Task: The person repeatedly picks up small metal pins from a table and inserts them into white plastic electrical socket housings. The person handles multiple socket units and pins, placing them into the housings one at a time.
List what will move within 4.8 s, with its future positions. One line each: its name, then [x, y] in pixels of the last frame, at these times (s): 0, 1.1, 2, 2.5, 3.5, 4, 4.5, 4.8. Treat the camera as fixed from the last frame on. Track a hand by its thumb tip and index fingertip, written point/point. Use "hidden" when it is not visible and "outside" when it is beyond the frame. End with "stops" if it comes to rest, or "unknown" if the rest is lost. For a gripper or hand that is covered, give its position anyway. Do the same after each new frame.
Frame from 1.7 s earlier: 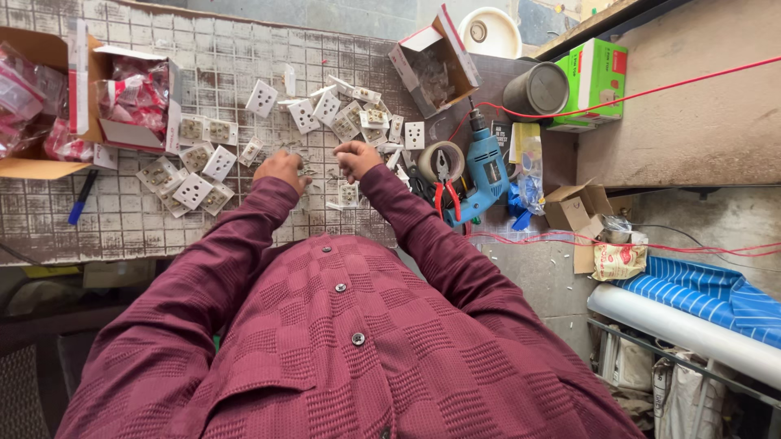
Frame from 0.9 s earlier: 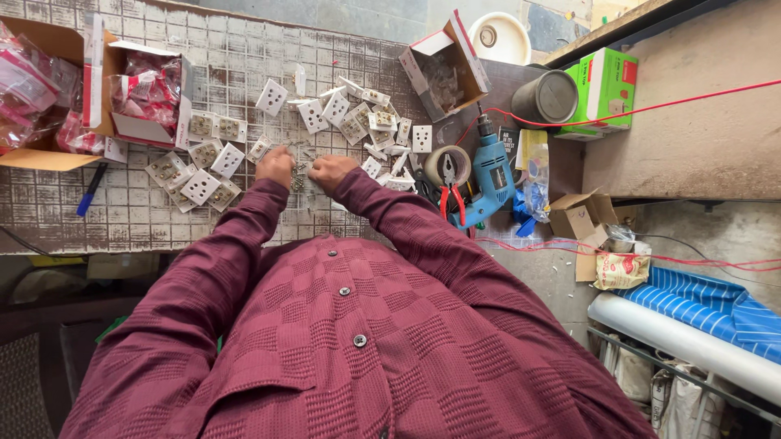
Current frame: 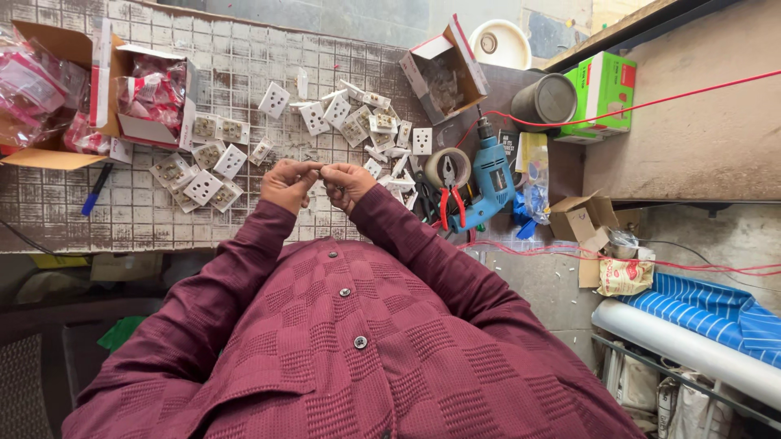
left hand: [315, 172]/[319, 166] [251, 138]/[310, 128] [266, 136]/[316, 130] [263, 144]/[301, 144] [329, 177]/[331, 171] [327, 176]/[327, 171] [320, 173]/[323, 185] [318, 162]/[321, 188]
right hand: [319, 163]/[320, 169] [333, 167]/[338, 166] [325, 165]/[334, 165] [318, 151]/[314, 157] [336, 173]/[332, 157] [334, 173]/[327, 166] [328, 182]/[331, 177] [324, 181]/[327, 176]

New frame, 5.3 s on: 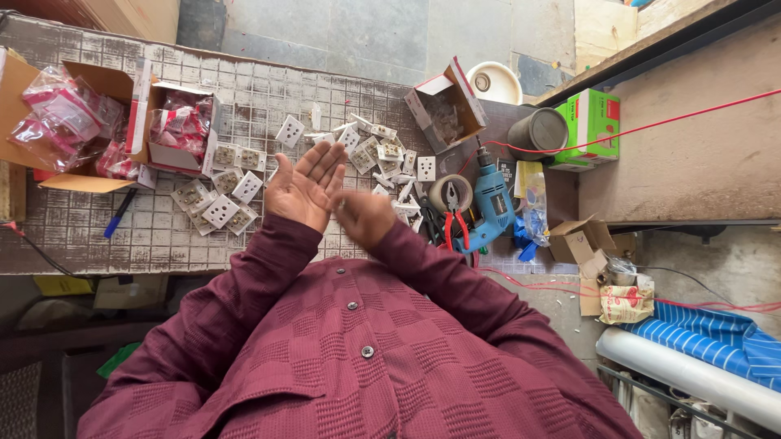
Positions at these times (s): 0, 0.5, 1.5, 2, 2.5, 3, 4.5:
left hand: [275, 151]/[327, 144] [279, 158]/[319, 154] [330, 201]/[332, 190] [325, 197]/[325, 197] [267, 160]/[314, 156] [273, 165]/[316, 163] [322, 188]/[326, 205]
right hand: [339, 202]/[336, 198] [328, 190]/[331, 185] [332, 192]/[327, 182] [335, 201]/[335, 201] [325, 195]/[332, 199] [320, 214]/[326, 214] [337, 202]/[339, 197]

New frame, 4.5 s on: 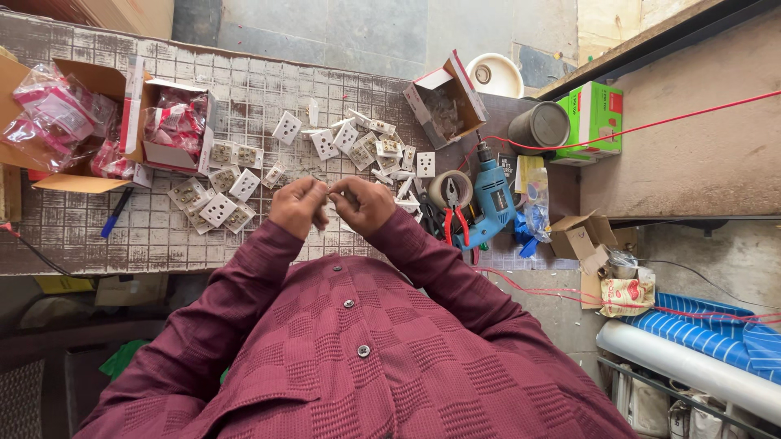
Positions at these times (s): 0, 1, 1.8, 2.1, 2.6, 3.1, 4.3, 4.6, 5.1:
left hand: [321, 184]/[325, 201] [275, 168]/[308, 169] [336, 206]/[335, 187] [329, 198]/[328, 192] [322, 189]/[323, 185] [283, 158]/[303, 166] [280, 159]/[299, 167] [283, 156]/[301, 164] [297, 173]/[298, 168]
right hand: [336, 199]/[338, 193] [311, 186]/[311, 190] [344, 191]/[323, 168] [344, 179]/[327, 169] [343, 186]/[336, 185] [327, 198]/[325, 192] [330, 196]/[331, 192] [333, 181]/[337, 177] [313, 175]/[308, 172]

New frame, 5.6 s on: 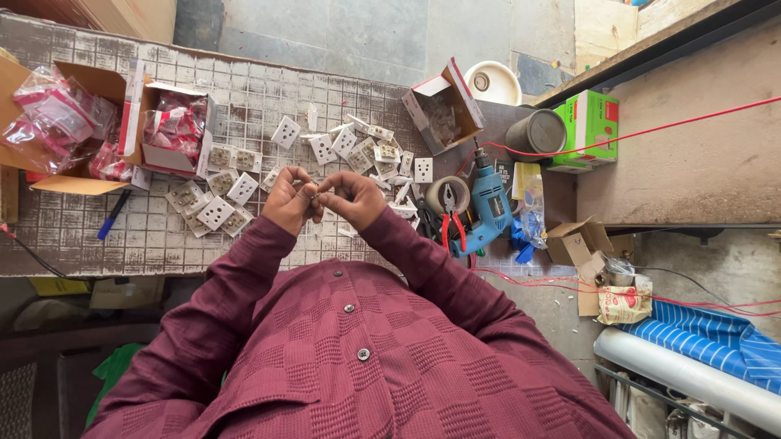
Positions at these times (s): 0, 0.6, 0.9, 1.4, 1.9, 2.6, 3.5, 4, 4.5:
left hand: [313, 182]/[308, 177] [259, 162]/[303, 150] [265, 165]/[304, 154] [280, 170]/[300, 173] [314, 176]/[311, 165] [323, 193]/[318, 189] [319, 183]/[326, 213] [259, 153]/[320, 149] [271, 157]/[318, 155]
right hand: [324, 198]/[322, 191] [318, 206]/[317, 204] [321, 194]/[325, 187] [325, 177]/[311, 176] [342, 203]/[322, 175] [331, 193]/[331, 193] [332, 208]/[336, 204] [325, 206]/[330, 201] [331, 191]/[336, 191]

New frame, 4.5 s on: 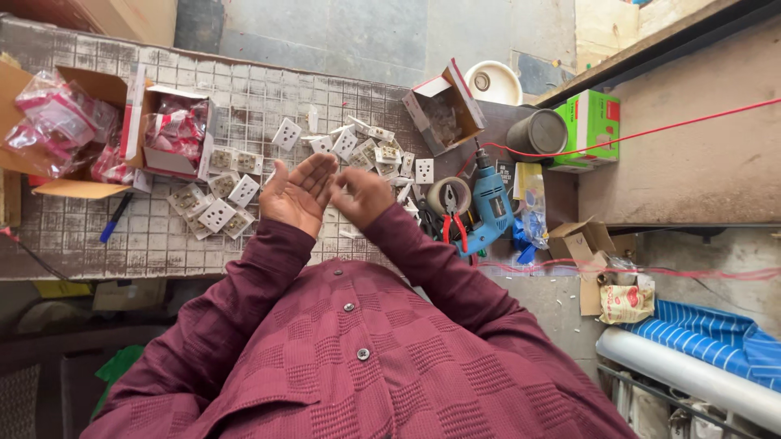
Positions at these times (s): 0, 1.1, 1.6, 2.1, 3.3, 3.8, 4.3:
left hand: [272, 159]/[319, 156] [338, 198]/[336, 183] [325, 194]/[327, 189] [271, 164]/[315, 157] [282, 168]/[308, 163] [300, 168]/[301, 166] [291, 221]/[283, 212]
right hand: [332, 192]/[337, 192] [341, 193]/[331, 162] [341, 189]/[336, 191] [321, 210]/[324, 202] [319, 193]/[323, 188] [340, 200]/[340, 199] [302, 219]/[299, 213]

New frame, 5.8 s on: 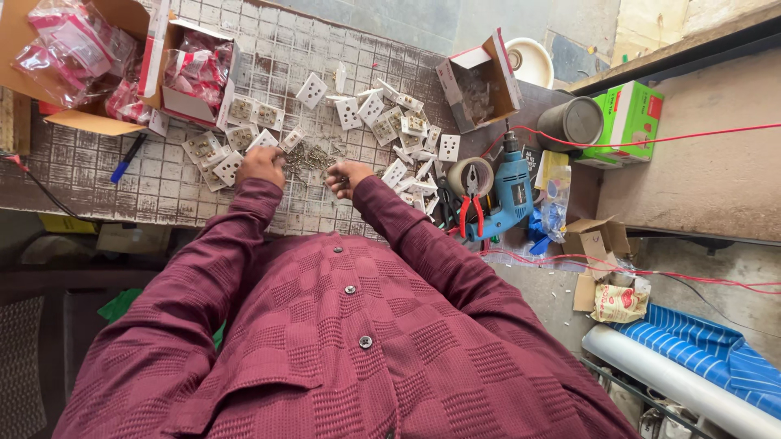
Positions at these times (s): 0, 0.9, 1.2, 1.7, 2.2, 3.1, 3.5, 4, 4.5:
bunch of small metal pins: [340, 182] [350, 187] [371, 177] [357, 184] [370, 189] [386, 198] [368, 182] [360, 176] hidden
left hand: [288, 155]/[285, 148] [292, 141]/[298, 142] [296, 153]/[294, 148] [335, 167]/[335, 160] [335, 180]/[331, 176] [351, 170]/[355, 170] [366, 175]/[369, 167] [352, 169]/[356, 166] [341, 173]/[343, 170]
right hand: [328, 156]/[317, 165] [332, 163]/[328, 169] [383, 137]/[356, 156] [360, 148]/[336, 168] [369, 156]/[354, 170] [394, 164]/[380, 177] [378, 148]/[354, 158] [364, 163]/[350, 162] [347, 173]/[349, 177]

